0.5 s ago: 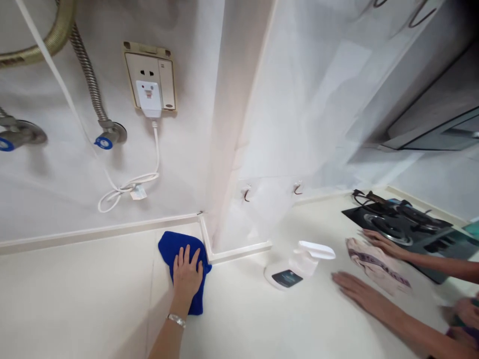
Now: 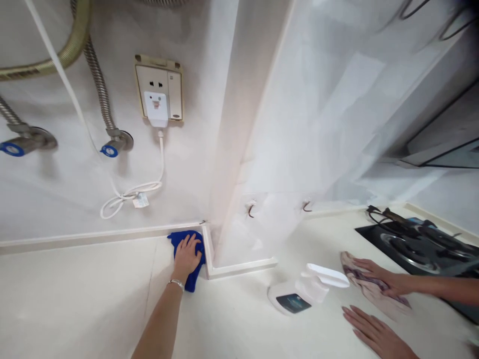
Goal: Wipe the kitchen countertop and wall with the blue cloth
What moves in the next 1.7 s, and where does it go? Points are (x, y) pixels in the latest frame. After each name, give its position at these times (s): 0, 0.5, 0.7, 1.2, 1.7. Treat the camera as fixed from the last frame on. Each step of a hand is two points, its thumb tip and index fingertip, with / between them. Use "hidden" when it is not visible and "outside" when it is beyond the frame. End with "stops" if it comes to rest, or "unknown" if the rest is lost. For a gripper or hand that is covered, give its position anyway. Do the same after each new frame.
blue cleaning cloth: (189, 255) (187, 301) (198, 350) outside outside
left hand: (196, 251)/(200, 243) (199, 304)/(199, 283) (208, 356)/(210, 323) outside outside
right hand: (381, 312)/(355, 306) outside outside outside outside

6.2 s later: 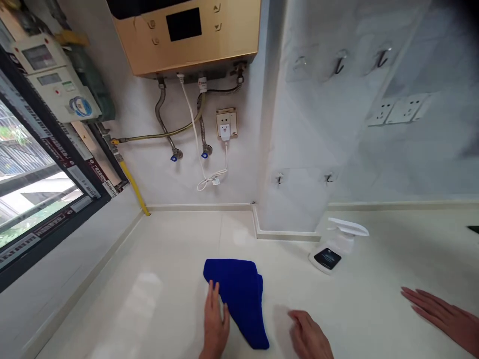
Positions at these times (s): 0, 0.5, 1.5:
blue cleaning cloth: (239, 294) (240, 294) (236, 255)
left hand: (221, 305)/(215, 284) (154, 343)/(139, 337) (157, 355)/(143, 342)
right hand: (298, 326)/(290, 317) (228, 298)/(222, 279) (223, 256)/(222, 245)

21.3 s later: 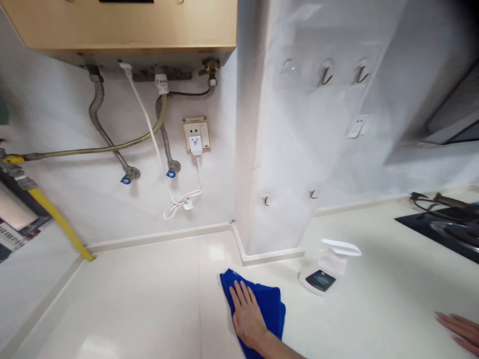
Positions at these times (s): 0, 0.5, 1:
blue cleaning cloth: (254, 311) (231, 270) (211, 301)
right hand: (232, 312)/(229, 287) (222, 254)/(226, 241) (191, 298)/(187, 278)

